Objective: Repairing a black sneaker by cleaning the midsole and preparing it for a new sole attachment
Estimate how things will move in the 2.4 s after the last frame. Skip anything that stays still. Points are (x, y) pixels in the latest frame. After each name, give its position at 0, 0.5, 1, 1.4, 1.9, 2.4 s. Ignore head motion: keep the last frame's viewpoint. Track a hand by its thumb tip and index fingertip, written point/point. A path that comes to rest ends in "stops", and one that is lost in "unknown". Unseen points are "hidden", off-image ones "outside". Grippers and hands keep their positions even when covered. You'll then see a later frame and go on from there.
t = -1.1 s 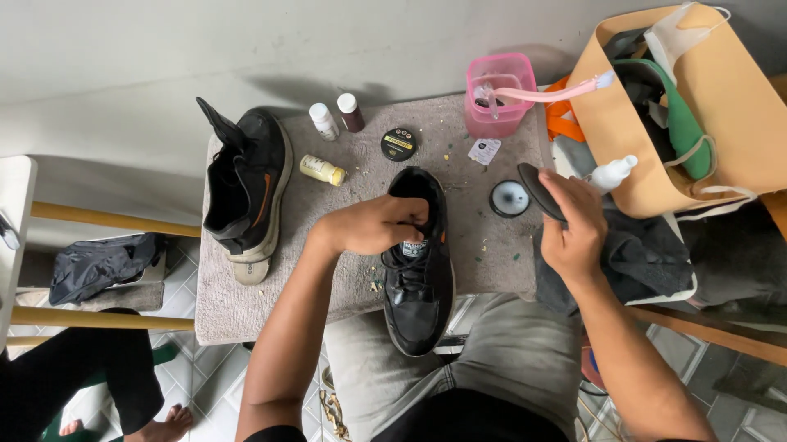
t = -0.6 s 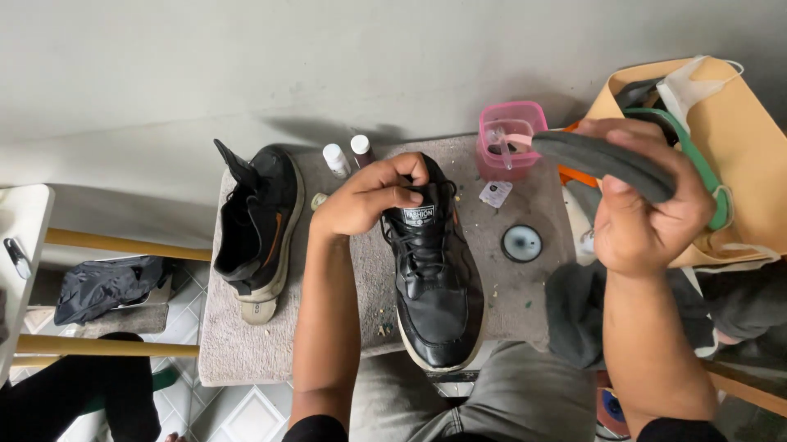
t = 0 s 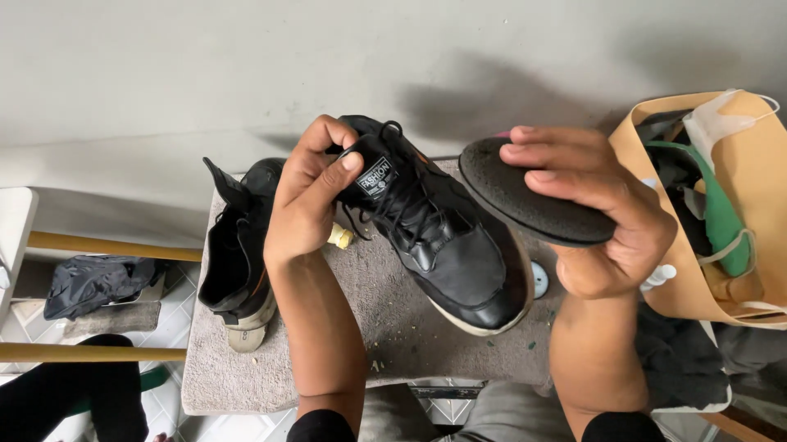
black sneaker with white tongue label: (430, 227) (456, 195) (519, 213) (551, 228) (514, 134) (452, 111)
round black sponge pad: (531, 196) (540, 190) (705, 191) outside (688, 212) (495, 250)
left hand: (357, 155)/(352, 157) (364, 148)/(359, 145) (375, 185)/(401, 155) (379, 205)/(474, 132) (225, 230)/(348, 99) (218, 203)/(317, 89)
right hand: (557, 202)/(536, 182) (569, 191)/(554, 171) (704, 216)/(759, 176) (783, 207)/outside (667, 282)/(730, 216) (515, 269)/(485, 238)

